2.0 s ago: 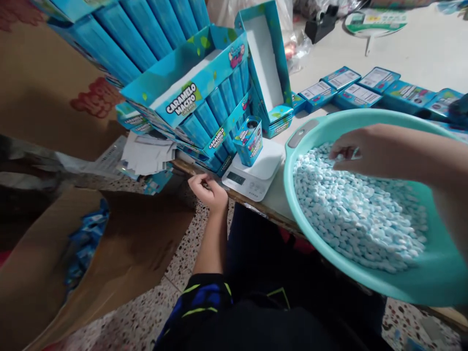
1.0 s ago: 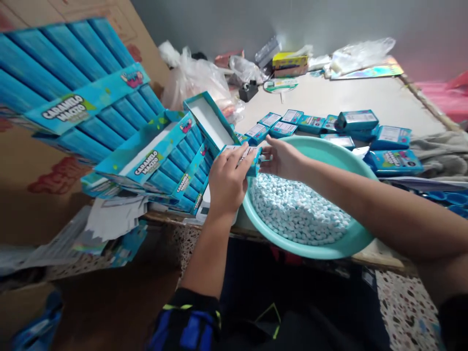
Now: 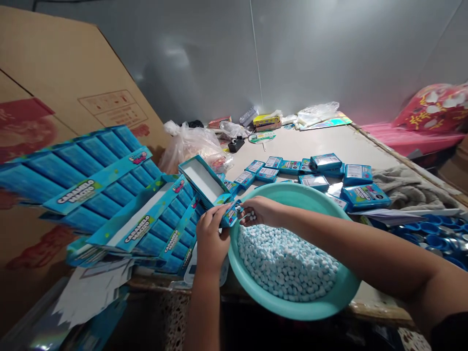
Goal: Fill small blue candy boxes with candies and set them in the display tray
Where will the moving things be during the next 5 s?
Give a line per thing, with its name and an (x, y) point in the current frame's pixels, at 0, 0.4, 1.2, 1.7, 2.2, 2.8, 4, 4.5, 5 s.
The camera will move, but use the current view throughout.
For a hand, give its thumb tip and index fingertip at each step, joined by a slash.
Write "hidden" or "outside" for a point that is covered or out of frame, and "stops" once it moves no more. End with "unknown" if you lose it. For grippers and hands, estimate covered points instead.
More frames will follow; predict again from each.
small blue candy box: (231, 214) (231, 214) (232, 215) (233, 215) (235, 214) (234, 214) (236, 216) (226, 213) (211, 233)
left hand: (224, 225)/(231, 206) (222, 226)/(233, 206) (223, 229)/(236, 208) (222, 230)/(234, 209) (226, 225)/(240, 207) (226, 227)/(239, 207) (226, 230)/(237, 209) (225, 224)/(221, 208) (220, 246)/(200, 239)
right hand: (240, 206)/(238, 210) (239, 209)/(239, 212) (235, 210)/(240, 216) (237, 211)/(239, 216) (242, 214)/(241, 218) (239, 210)/(244, 221) (241, 211)/(245, 221) (248, 207)/(248, 215) (263, 224)/(260, 215)

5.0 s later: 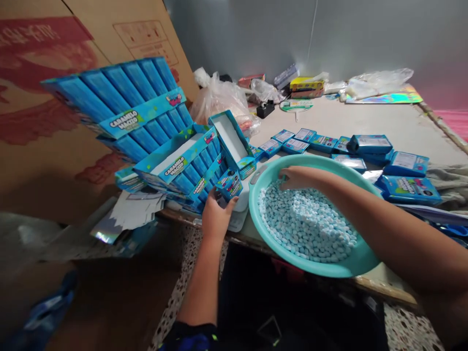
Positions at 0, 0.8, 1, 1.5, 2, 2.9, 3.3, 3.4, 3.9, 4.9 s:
small blue candy box: (229, 186) (232, 187) (232, 187) (232, 187) (249, 179) (224, 188) (227, 190) (227, 190) (227, 190) (252, 179)
left hand: (236, 199)/(218, 190) (201, 229)/(196, 232) (201, 228)/(197, 232) (224, 205)/(210, 197) (239, 192)/(255, 173) (232, 194)/(211, 182) (228, 250)/(232, 254) (258, 274)/(261, 276) (271, 280)/(270, 280) (243, 194)/(252, 175)
right hand: (280, 189)/(278, 181) (292, 204)/(286, 198) (292, 203)/(287, 198) (288, 199)/(287, 199) (286, 199)/(283, 196) (287, 199)/(284, 197) (294, 199)/(291, 201) (296, 201)/(294, 204) (295, 203)/(294, 205) unknown

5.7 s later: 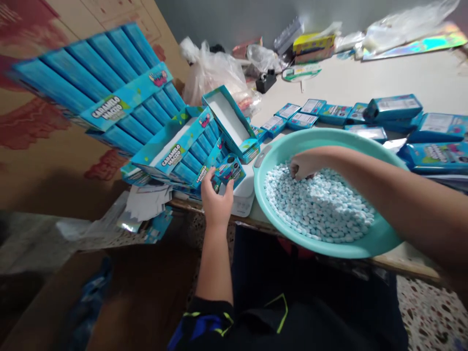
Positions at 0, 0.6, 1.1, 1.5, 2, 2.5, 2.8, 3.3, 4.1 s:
small blue candy box: (229, 173) (230, 174) (230, 174) (226, 174) (248, 159) (250, 154) (230, 167) (233, 173) (233, 173)
left hand: (230, 182)/(218, 174) (140, 232)/(128, 242) (167, 213)/(165, 220) (235, 181)/(214, 173) (249, 174)/(257, 157) (249, 167)/(253, 152) (238, 172)/(222, 165) (212, 190)/(200, 183) (185, 208)/(184, 202)

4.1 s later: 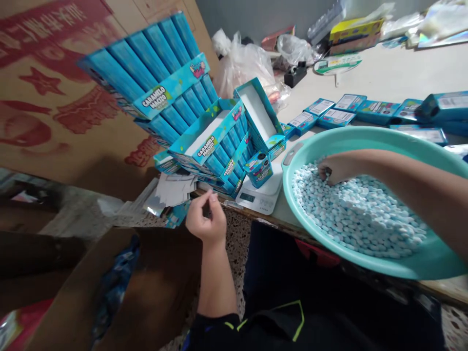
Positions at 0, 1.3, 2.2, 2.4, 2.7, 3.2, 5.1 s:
small blue candy box: (259, 169) (221, 85) stops
left hand: (214, 196)/(213, 191) (236, 86)/(230, 80) (242, 109)/(223, 116) (244, 111)/(227, 122) (245, 111)/(231, 121) (235, 117)/(222, 122) unknown
right hand: (331, 184)/(323, 183) (318, 184)/(317, 181) (318, 184)/(317, 181) (319, 184)/(317, 181) (320, 184)/(318, 182) (320, 184)/(316, 181) (326, 227)/(311, 189)

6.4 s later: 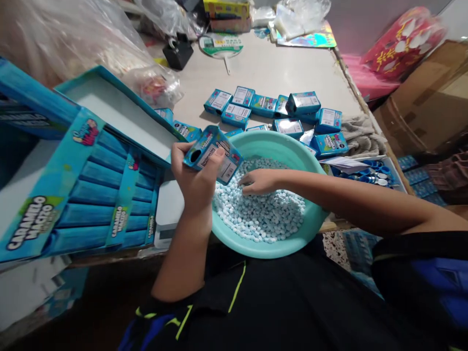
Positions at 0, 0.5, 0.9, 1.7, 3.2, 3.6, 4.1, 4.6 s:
small blue candy box: (214, 154) (233, 154) (240, 165) (252, 184) (249, 184) (247, 184) (247, 183) (244, 179)
handful of pale blue candies: hidden hidden (263, 195) (269, 166) (254, 172) hidden hidden hidden
left hand: (223, 151)/(202, 150) (247, 173)/(226, 132) unknown

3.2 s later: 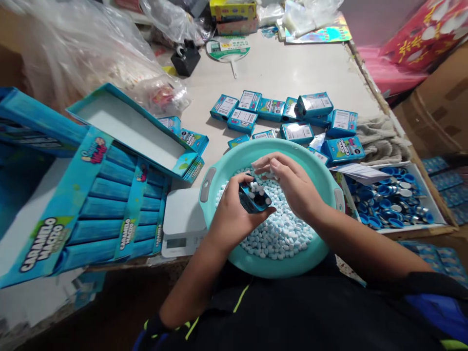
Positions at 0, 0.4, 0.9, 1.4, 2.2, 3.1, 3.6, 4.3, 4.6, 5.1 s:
small blue candy box: (254, 197) (252, 197) (252, 196) (249, 192) (248, 193) (243, 201) (252, 191) (246, 185) (258, 195) (256, 196)
handful of pale blue candies: hidden hidden hidden hidden hidden hidden hidden (273, 204) (291, 167) (272, 182)
left hand: (274, 209)/(253, 180) (271, 206)/(252, 182) (269, 204)/(249, 188) (268, 202)/(245, 190) (267, 203)/(246, 195) (271, 219)/(226, 173) (261, 200)/(250, 181) (254, 192)/(242, 175) (266, 204)/(258, 186) (267, 203)/(258, 183)
right hand: (266, 163)/(258, 171) (250, 181)/(244, 179) (252, 179)/(251, 196) (257, 176)/(255, 196) (259, 184)/(254, 191) (272, 222)/(275, 191) (266, 249)/(253, 208) (266, 219)/(260, 210) (268, 170)/(274, 166) (271, 163)/(266, 168)

